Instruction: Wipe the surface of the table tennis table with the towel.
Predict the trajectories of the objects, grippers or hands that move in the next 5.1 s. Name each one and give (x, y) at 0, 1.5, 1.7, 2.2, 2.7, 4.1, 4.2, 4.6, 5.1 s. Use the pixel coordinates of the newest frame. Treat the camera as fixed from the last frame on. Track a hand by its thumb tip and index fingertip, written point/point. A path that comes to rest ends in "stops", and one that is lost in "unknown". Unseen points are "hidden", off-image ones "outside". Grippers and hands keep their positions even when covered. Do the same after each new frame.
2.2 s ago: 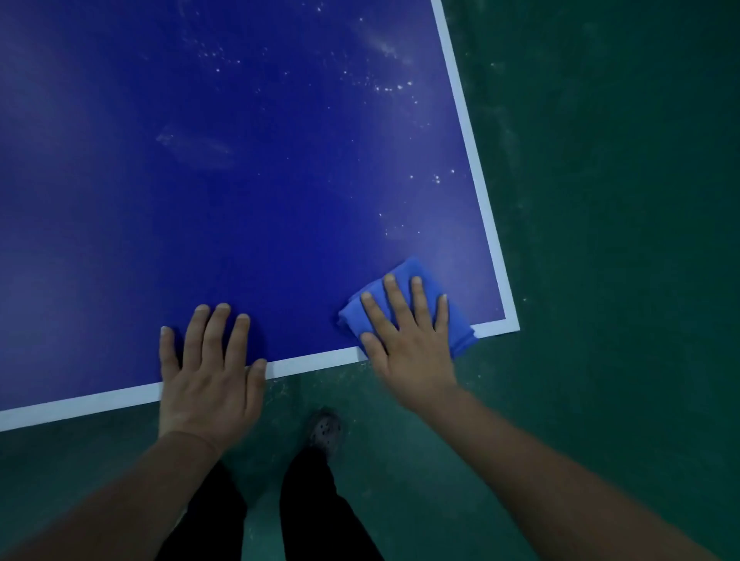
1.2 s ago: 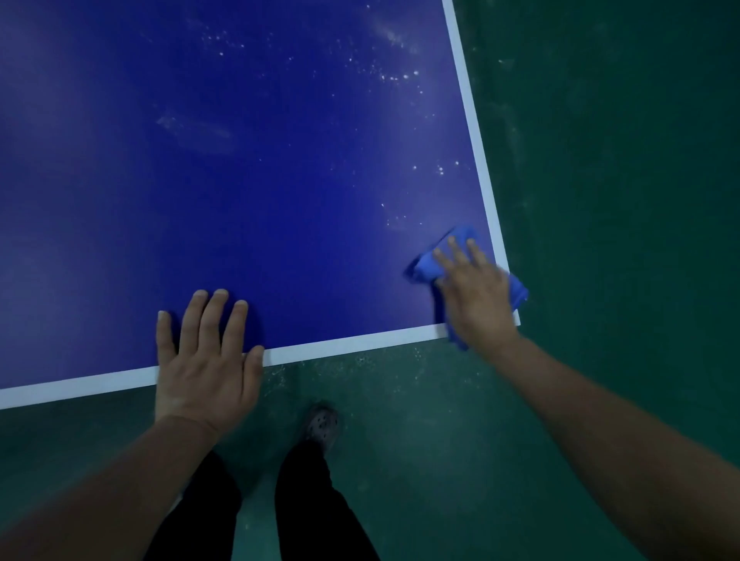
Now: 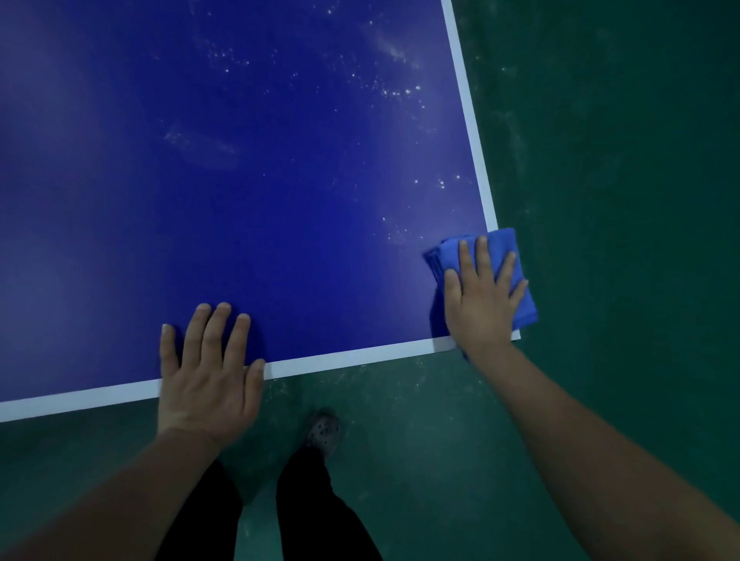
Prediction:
folded blue towel: (486, 279) (460, 201) (455, 310) (445, 309) (347, 283) (230, 296) (179, 273) (386, 255) (327, 251)
left hand: (255, 354)/(230, 318) (255, 357)/(231, 317) (255, 355)/(230, 318) (254, 355)/(231, 319) (104, 357)/(75, 320) (101, 355)/(78, 321) (99, 355)/(75, 321) (106, 355)/(85, 323) (112, 355)/(90, 324)
right hand: (452, 273)/(466, 244) (433, 204)/(441, 174) (424, 327)/(425, 292) (411, 307)/(424, 273) (311, 303)/(316, 268) (181, 310)/(200, 267) (124, 291)/(141, 251) (347, 229)/(382, 215) (291, 252)/(316, 218)

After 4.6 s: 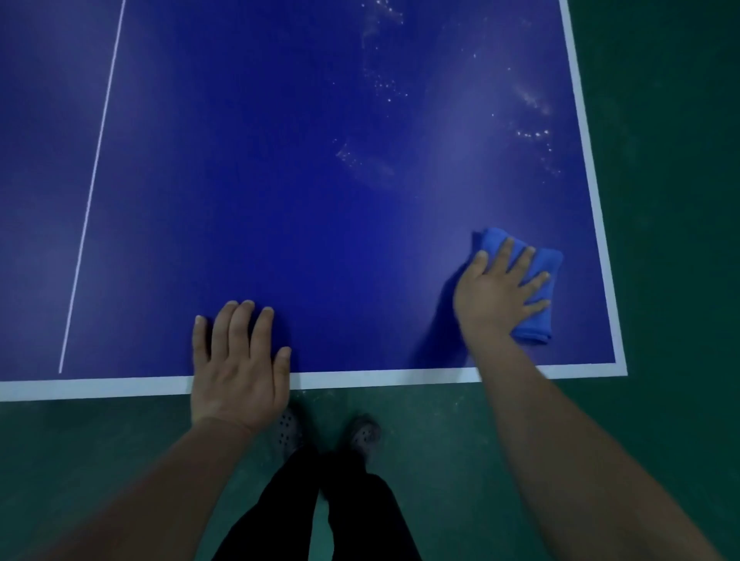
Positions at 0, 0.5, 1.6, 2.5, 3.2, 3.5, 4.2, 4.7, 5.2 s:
folded blue towel: (517, 285) (470, 275) (451, 240) (447, 310) (573, 273) (552, 264) (487, 202) (543, 212) (555, 203)
left hand: (279, 345)/(254, 313) (282, 346)/(256, 314) (282, 348)/(256, 318) (338, 349)/(307, 320) (511, 312)/(463, 296) stops
right hand: (486, 256)/(513, 247) (439, 272)/(456, 242) (422, 246)/(427, 215) (415, 335)/(411, 300) (563, 306)/(536, 283) (539, 295)/(516, 267) (484, 235)/(458, 215) (553, 249)/(523, 236) (557, 241)/(528, 224)

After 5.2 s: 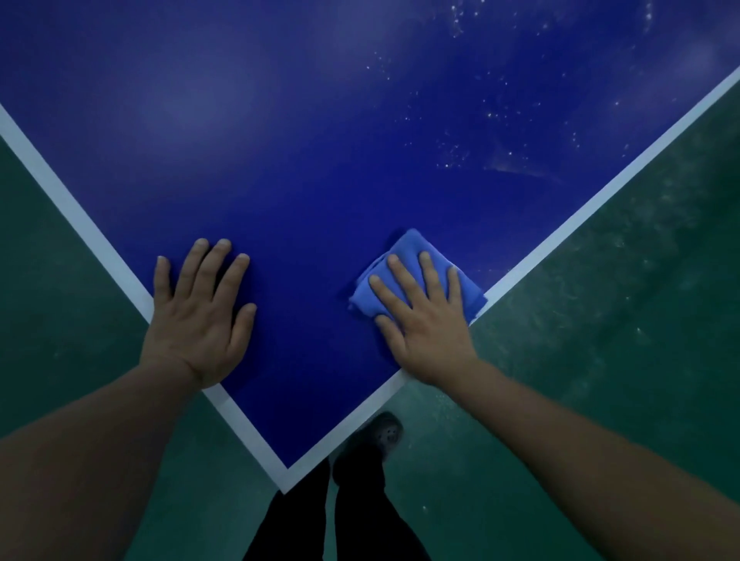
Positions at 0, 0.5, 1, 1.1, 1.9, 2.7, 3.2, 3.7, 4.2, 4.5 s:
folded blue towel: (416, 283) (418, 298) (417, 273) (482, 250) (395, 177) outside outside outside outside (437, 86)
left hand: (249, 302)/(236, 256) (247, 301)/(235, 256) (246, 302)/(235, 257) (245, 302)/(235, 259) (266, 256)/(241, 227) (310, 181)/(269, 163) (310, 183)/(267, 166) (309, 181)/(267, 164) (309, 177)/(265, 158) (309, 175)/(265, 157)
right hand: (380, 315)/(377, 278) (386, 331)/(379, 291) (388, 303)/(382, 264) (448, 253)/(455, 217) (381, 213)/(352, 191) outside (325, 16)/outside (364, 12)/outside outside (431, 128)/(398, 113)

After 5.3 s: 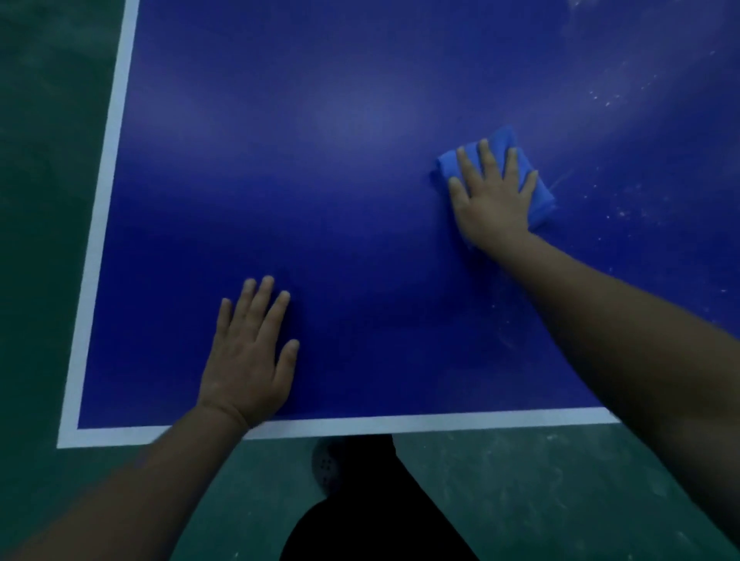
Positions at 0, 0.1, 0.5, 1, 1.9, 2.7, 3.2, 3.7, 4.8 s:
folded blue towel: (496, 184) (456, 235) (538, 233) (646, 368) (469, 356) (640, 266) (727, 322) (687, 317) (544, 73)
left hand: (293, 338)/(279, 292) (305, 364)/(291, 317) (316, 378)/(302, 329) (314, 376)/(304, 328) (314, 376)/(303, 326) (323, 383)/(290, 340) (438, 380)/(412, 337) (438, 380)/(409, 335) (491, 131)/(457, 103)
right hand: (452, 179)/(463, 149) (414, 246)/(416, 211) (496, 220)/(511, 191) (611, 334)/(639, 312) (425, 376)/(425, 332) (605, 244)/(623, 222) (686, 300)/(697, 272) (642, 313)/(643, 279) (521, 93)/(503, 72)

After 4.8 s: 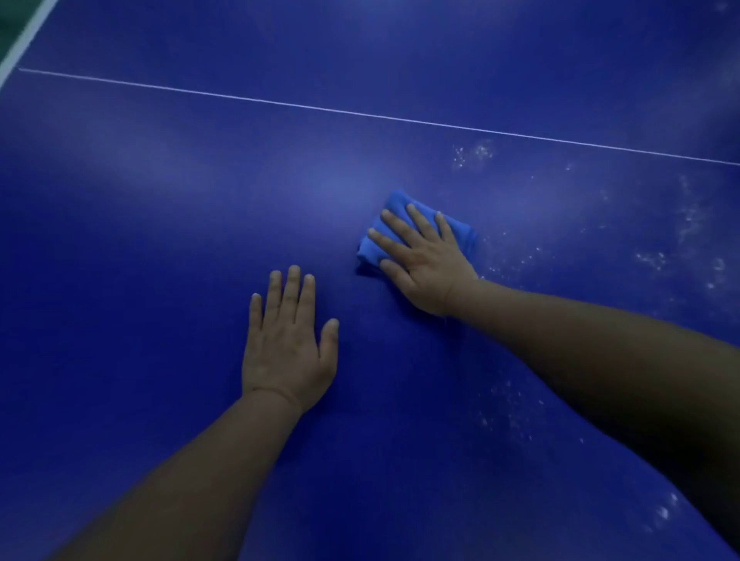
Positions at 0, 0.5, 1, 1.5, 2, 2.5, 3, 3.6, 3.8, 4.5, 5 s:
folded blue towel: (415, 241) (441, 165) (547, 167) (534, 161) (507, 170) (479, 255) (447, 305) (497, 240) (500, 190) (501, 310) (497, 287)
left hand: (328, 316)/(303, 272) (324, 319)/(304, 282) (329, 325)/(304, 289) (328, 326)/(302, 288) (329, 325)/(301, 288) (326, 321)/(300, 284) (324, 321)/(301, 285) (324, 319)/(301, 281) stops
right hand: (385, 261)/(375, 232) (406, 168)/(410, 144) (518, 146)/(536, 137) (502, 142)/(516, 130) (473, 159)/(482, 140) (461, 286)/(439, 260) (442, 342)/(413, 321) (466, 260)/(453, 229) (458, 192)/(463, 167) (462, 331)/(453, 294) (455, 293)/(457, 260)

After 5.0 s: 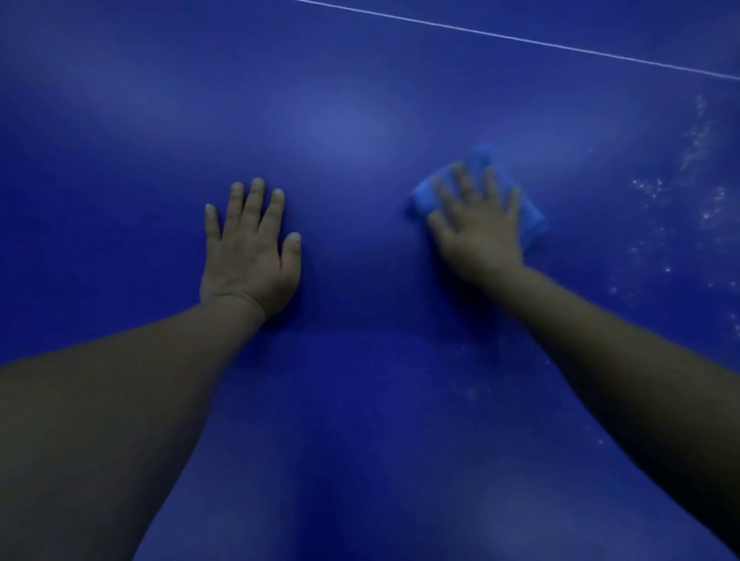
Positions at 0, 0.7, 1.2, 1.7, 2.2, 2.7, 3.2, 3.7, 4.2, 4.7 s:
folded blue towel: (478, 206) (433, 453) (377, 487) (362, 498) (535, 539) (601, 543) (700, 557) outside (502, 390) (610, 519)
left hand: (292, 234)/(269, 192) (231, 460)/(230, 401) (202, 509)/(204, 441) (198, 513)/(205, 439) (197, 511)/(204, 437) (203, 510)/(202, 435) outside/(416, 488) (436, 560)/(406, 484) outside/(395, 493) outside/(395, 493)
right hand: (432, 211)/(437, 178) (393, 489)/(375, 444) (324, 508)/(326, 451) (311, 497)/(330, 443) (498, 489)/(539, 467) (562, 496)/(601, 472) (670, 515)/(701, 492) (691, 524)/(725, 498) (461, 394)/(473, 350) (566, 495)/(586, 451)

